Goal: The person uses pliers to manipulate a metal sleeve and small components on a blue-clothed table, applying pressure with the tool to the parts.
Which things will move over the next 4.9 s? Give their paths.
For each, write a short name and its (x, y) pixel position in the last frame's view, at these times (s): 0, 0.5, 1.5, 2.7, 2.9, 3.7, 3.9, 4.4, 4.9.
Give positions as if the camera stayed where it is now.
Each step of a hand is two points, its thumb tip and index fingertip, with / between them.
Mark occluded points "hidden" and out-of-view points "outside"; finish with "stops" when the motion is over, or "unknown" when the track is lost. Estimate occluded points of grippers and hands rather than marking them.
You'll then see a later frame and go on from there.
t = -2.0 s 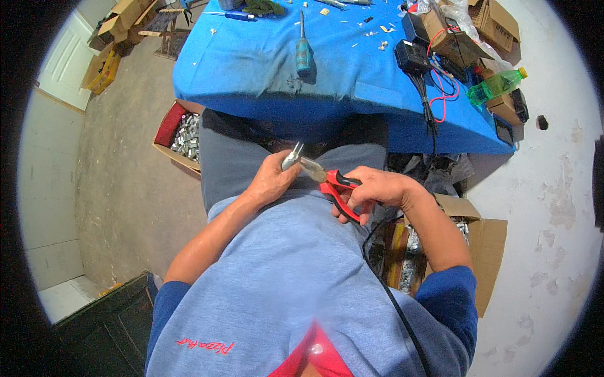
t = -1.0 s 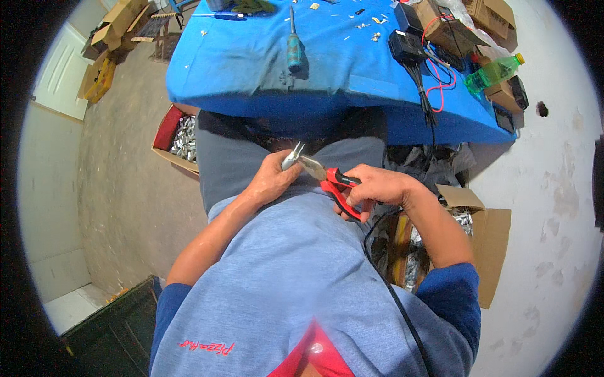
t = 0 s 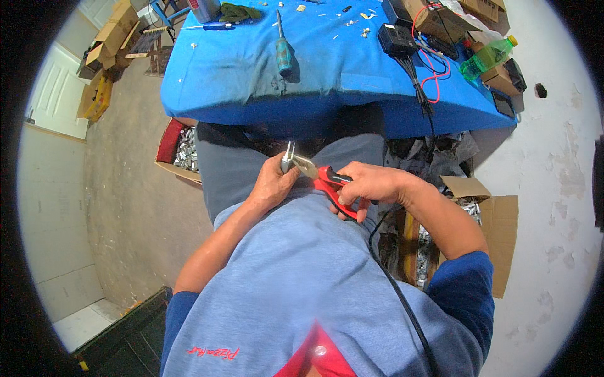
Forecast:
right hand: (341, 203)/(337, 204) (338, 208)/(345, 208) (338, 203)/(336, 204) (335, 201)/(334, 201) (331, 204)/(337, 205) (335, 207)/(343, 205) (338, 207)/(337, 202) (334, 200)/(337, 197) (343, 192)/(340, 189)

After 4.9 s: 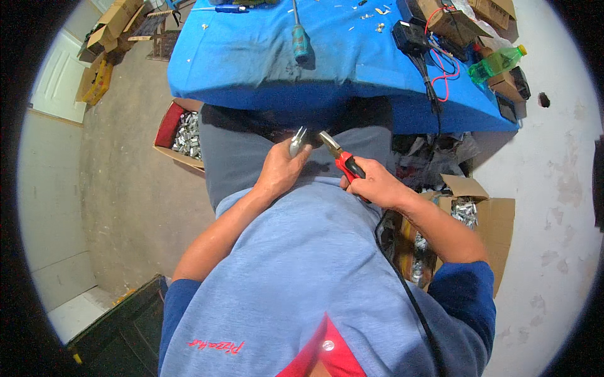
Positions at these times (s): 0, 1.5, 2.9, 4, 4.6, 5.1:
red and black pliers: (345, 163) (326, 160) (329, 162) (330, 163) stops
right hand: (351, 183)/(347, 180) (336, 179)/(342, 170) (336, 182)/(334, 166) (337, 183)/(336, 170) (339, 181)/(343, 171) (343, 177)/(345, 158)

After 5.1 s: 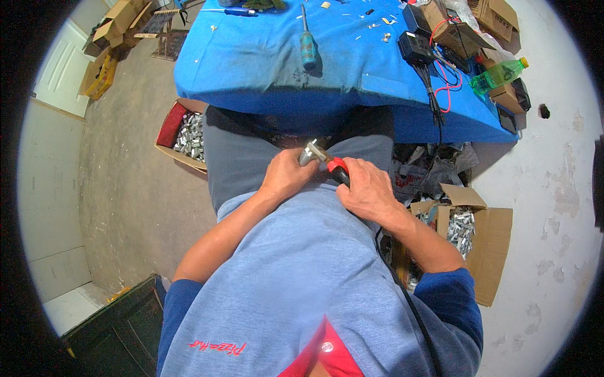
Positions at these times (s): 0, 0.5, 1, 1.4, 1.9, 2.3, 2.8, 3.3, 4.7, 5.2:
red and black pliers: (336, 167) (338, 162) (349, 166) (341, 178) (343, 167) (333, 142) (323, 150) (325, 151) (327, 155) (323, 161)
silver metal sleeve: (307, 156) (306, 159) (304, 153) (304, 154) (305, 154) (312, 164) (313, 166) (313, 166) (313, 173) (313, 178)
left hand: (316, 162)/(307, 161) (319, 167)/(309, 171) (316, 155)/(306, 164) (313, 158)/(308, 162) (318, 158)/(308, 165) (326, 170)/(316, 177) (324, 176)/(317, 177) (328, 174)/(317, 177) (330, 182)/(320, 182) (329, 188)/(324, 179)
right hand: (346, 184)/(348, 166) (349, 177)/(350, 158) (360, 185)/(346, 178) (352, 196)/(346, 190) (350, 185)/(338, 180) (324, 162)/(327, 147) (324, 164)/(321, 147) (325, 166)/(325, 152) (324, 172)/(324, 160) (325, 181)/(323, 165)

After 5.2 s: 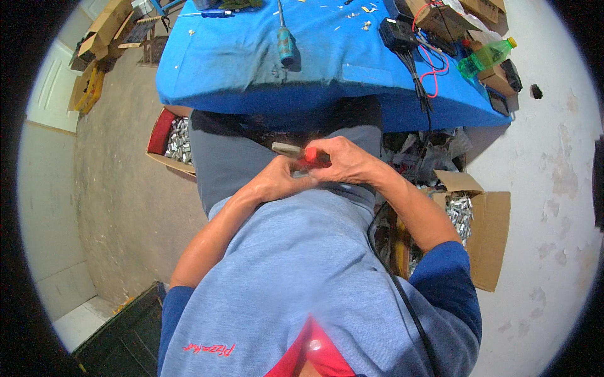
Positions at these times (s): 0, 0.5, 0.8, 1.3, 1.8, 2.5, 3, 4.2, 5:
red and black pliers: (309, 156) (312, 154) (317, 150) (309, 152) (319, 148) (311, 146) (319, 148) (330, 146) (329, 144)
silver metal sleeve: (300, 173) (300, 174) (300, 173) (300, 174) (300, 172) (296, 169) (297, 168) (308, 163) (308, 168)
left hand: (317, 182)/(312, 174) (318, 181)/(310, 177) (317, 181)/(306, 180) (317, 181)/(308, 176) (316, 181)/(305, 178) (315, 177)/(302, 170) (315, 173)/(305, 173) (304, 162)/(301, 177) (306, 166)/(302, 180)
right hand: (312, 176)/(309, 160) (312, 172)/(308, 163) (313, 170)/(311, 163) (312, 172)/(311, 163) (313, 168)/(313, 161) (306, 165)/(307, 154) (313, 168)/(310, 157) (321, 162)/(321, 152) (320, 159)/(318, 152)

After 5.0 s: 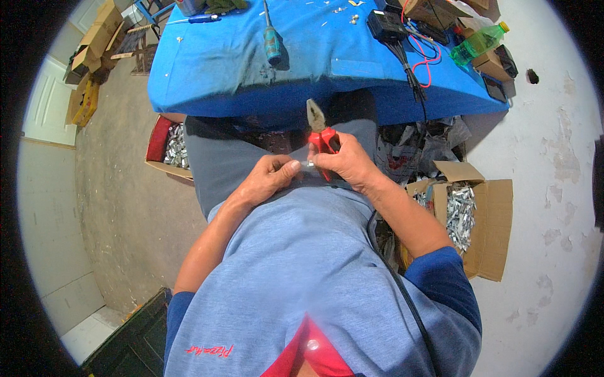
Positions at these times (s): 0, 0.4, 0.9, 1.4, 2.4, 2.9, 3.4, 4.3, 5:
red and black pliers: (323, 140) (330, 140) (314, 140) (319, 133) (294, 134) (295, 136) (296, 138) (292, 145) (315, 122)
silver metal sleeve: (303, 166) (299, 160) (299, 167) (289, 162) stops
left hand: (300, 164)/(298, 179) (303, 169)/(299, 168) (311, 178)/(306, 172) (307, 169)/(308, 158) (299, 168)/(287, 182) (297, 167)/(285, 183) (296, 168)/(285, 181) (301, 169)/(291, 178) (303, 168)/(287, 182)
right hand: (314, 157)/(312, 150) (319, 154)/(316, 144) (309, 157)/(305, 150) (316, 151)/(306, 143) (293, 154)/(285, 138) (293, 157)/(288, 144) (297, 160)/(288, 142) (294, 161)/(285, 141) (309, 144)/(303, 134)

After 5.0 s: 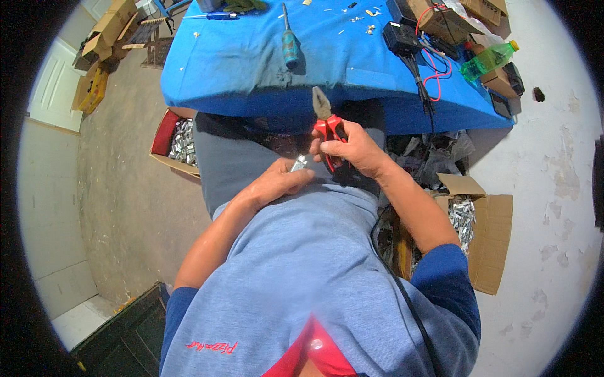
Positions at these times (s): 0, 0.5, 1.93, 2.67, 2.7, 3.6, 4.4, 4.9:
red and black pliers: (328, 128) (313, 149) (311, 153) (311, 148) stops
left hand: (313, 173)/(296, 185) (313, 173)/(300, 184) (316, 181)/(311, 182) (316, 178)/(303, 190) (315, 177)/(303, 189) (294, 147)/(302, 173) (295, 150)/(299, 179) (298, 149)/(298, 179)
right hand: (321, 149)/(316, 139) (309, 166)/(305, 147) (310, 165)/(301, 149) (309, 167)/(306, 156) (309, 167)/(306, 157) (310, 165)/(307, 152) (306, 165)/(301, 151) (305, 159)/(307, 150)

